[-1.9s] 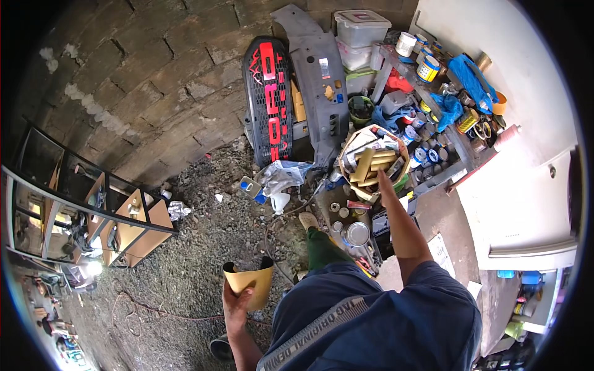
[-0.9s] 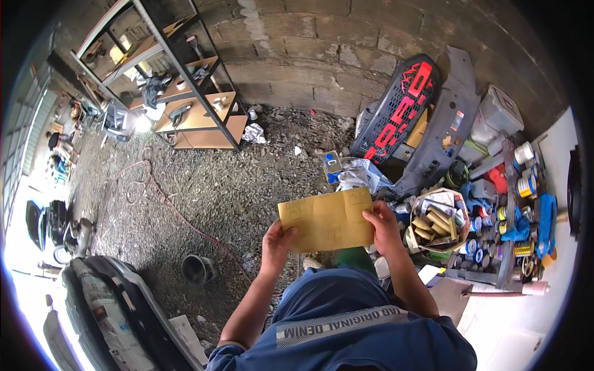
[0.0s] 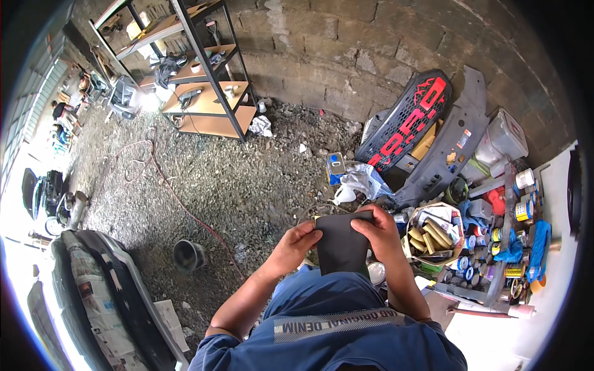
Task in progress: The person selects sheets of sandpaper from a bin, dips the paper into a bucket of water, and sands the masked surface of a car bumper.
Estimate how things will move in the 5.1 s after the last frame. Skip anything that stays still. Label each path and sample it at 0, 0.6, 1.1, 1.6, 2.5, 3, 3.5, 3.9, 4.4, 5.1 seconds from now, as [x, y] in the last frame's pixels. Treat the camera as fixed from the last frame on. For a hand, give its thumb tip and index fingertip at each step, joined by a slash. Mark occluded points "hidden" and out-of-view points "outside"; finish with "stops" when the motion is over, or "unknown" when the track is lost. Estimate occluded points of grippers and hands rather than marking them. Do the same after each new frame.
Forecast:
black sandpaper sheet with yellow backing: [343, 241] [344, 243] [339, 242] [310, 242] [278, 219] [271, 225] [272, 209] [273, 200] [292, 207] [280, 206]
left hand: [318, 234]/[327, 229] [316, 224]/[322, 223] [316, 223]/[322, 219] [284, 226]/[283, 218] [246, 232]/[241, 226] [239, 242]/[235, 237] [242, 230]/[239, 224] [245, 222]/[243, 216] [265, 216]/[260, 213] [258, 224]/[250, 221]
right hand: [353, 224]/[353, 214] [352, 227]/[357, 220] [352, 226]/[356, 219] [330, 201]/[323, 207] [290, 202]/[307, 201] [295, 213]/[307, 225] [306, 203]/[313, 216] [303, 196]/[307, 205] [281, 174]/[282, 182] [301, 206]/[288, 205]

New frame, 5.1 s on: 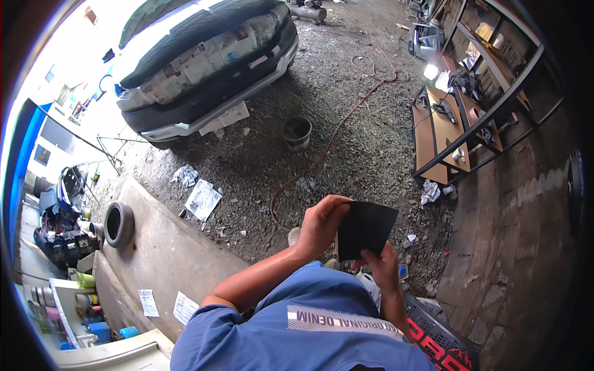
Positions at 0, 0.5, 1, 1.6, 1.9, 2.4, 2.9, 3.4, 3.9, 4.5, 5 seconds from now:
black sandpaper sheet with yellow backing: [366, 230] [370, 229] [351, 215] [289, 123] [289, 106] [279, 130] [285, 135] [278, 131] [284, 133] [285, 128] [300, 132]
left hand: [348, 211]/[350, 202] [347, 235]/[352, 234] [330, 208]/[332, 204] [284, 128]/[289, 132] [281, 107]/[285, 108] [276, 129]/[277, 129] [283, 136]/[281, 133] [279, 130]/[278, 131] [284, 132]/[283, 133] [284, 129]/[285, 127] [290, 137]/[290, 132]
right hand: [365, 249]/[365, 237] [376, 243]/[379, 229] [365, 210]/[367, 204] [301, 116]/[301, 113] [297, 100]/[299, 98] [311, 125]/[313, 126] [296, 135]/[296, 131] [296, 136]/[299, 139] [296, 133]/[300, 137] [291, 130]/[294, 134] [299, 131]/[302, 132]

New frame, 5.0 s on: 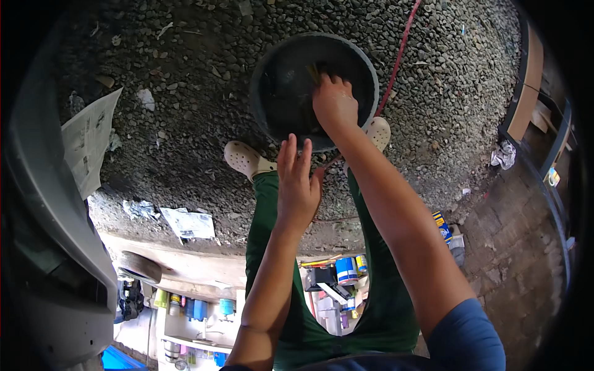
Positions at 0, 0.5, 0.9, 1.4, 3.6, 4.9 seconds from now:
black sandpaper sheet with yellow backing: [321, 76] [373, 156] [427, 337] outside [111, 337] [103, 339]
left hand: [319, 170]/[308, 141] [337, 188]/[323, 163] [389, 353]/[383, 343] outside unknown
right hand: [319, 82]/[323, 73] [384, 152]/[379, 134] [443, 337]/[450, 318] outside [116, 340]/[114, 334] [94, 342]/[103, 336]

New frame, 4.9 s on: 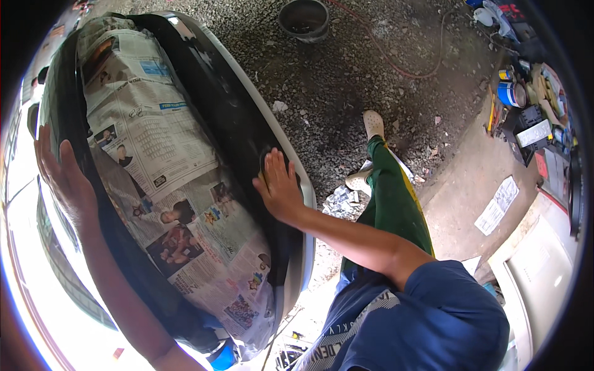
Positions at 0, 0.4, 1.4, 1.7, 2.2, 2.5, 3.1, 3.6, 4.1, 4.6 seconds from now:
black sandpaper sheet with yellow backing: [269, 167] [273, 185] [384, 144] [380, 155] [374, 148] [395, 155] [378, 168] [274, 181] [279, 199] [247, 164]
left hand: [63, 142]/[46, 125] [69, 139]/[53, 119] [352, 150]/[353, 132] [371, 156]/[351, 130] [365, 154]/[349, 141] [371, 154]/[370, 143] [359, 152]/[357, 144] [119, 127]/[105, 105] [126, 114]/[112, 91] [130, 116]/[122, 95]
right hand: [258, 193]/[271, 164] [283, 174]/[288, 157] [414, 135]/[401, 130] [392, 133]/[376, 132] [381, 140]/[386, 128] [406, 148]/[400, 135] [386, 170]/[376, 156] [273, 189]/[270, 162] [265, 202]/[275, 175] [234, 164]/[247, 139]

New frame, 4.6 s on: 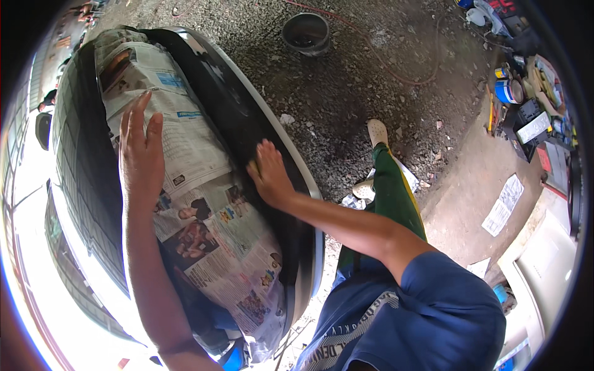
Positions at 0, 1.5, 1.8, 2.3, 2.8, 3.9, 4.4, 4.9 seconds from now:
black sandpaper sheet with yellow backing: [261, 166] [238, 95] [219, 63] [210, 69] [216, 74] [248, 12] outside outside
left hand: [159, 110]/[150, 91] [152, 56]/[153, 46] [159, 53]/[163, 41] [162, 57]/[169, 45] [163, 58]/[169, 48] [175, 44]/[173, 25] unknown
right hand: [249, 166]/[260, 143] [227, 98]/[233, 77] [218, 76]/[221, 53] [200, 82]/[215, 65] [205, 86]/[219, 70] [242, 7]/[252, 6] outside unknown

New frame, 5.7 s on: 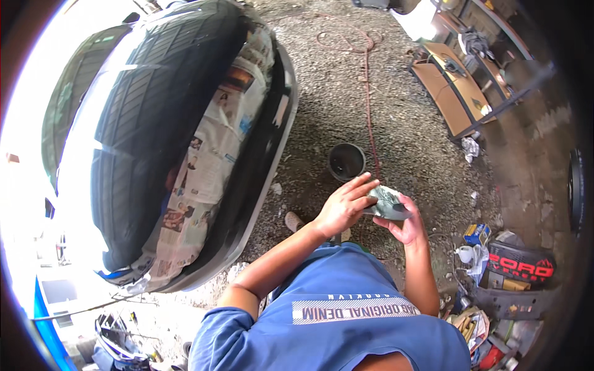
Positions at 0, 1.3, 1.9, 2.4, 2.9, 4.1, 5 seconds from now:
black sandpaper sheet with yellow backing: [387, 203] [334, 174] [351, 163] [352, 169] [372, 154] [277, 142] [256, 149]
left hand: [362, 205]/[377, 196] [318, 171]/[322, 171] [313, 215]/[304, 213] [319, 227]/[308, 224] [331, 201]/[324, 195] [249, 58]/[255, 45] [250, 53]/[255, 41]
right hand: [403, 194]/[387, 190] [341, 166]/[344, 164] [353, 167]/[349, 158] [353, 170]/[353, 171] [376, 154]/[371, 146] [282, 156]/[286, 138] [250, 144]/[267, 140]

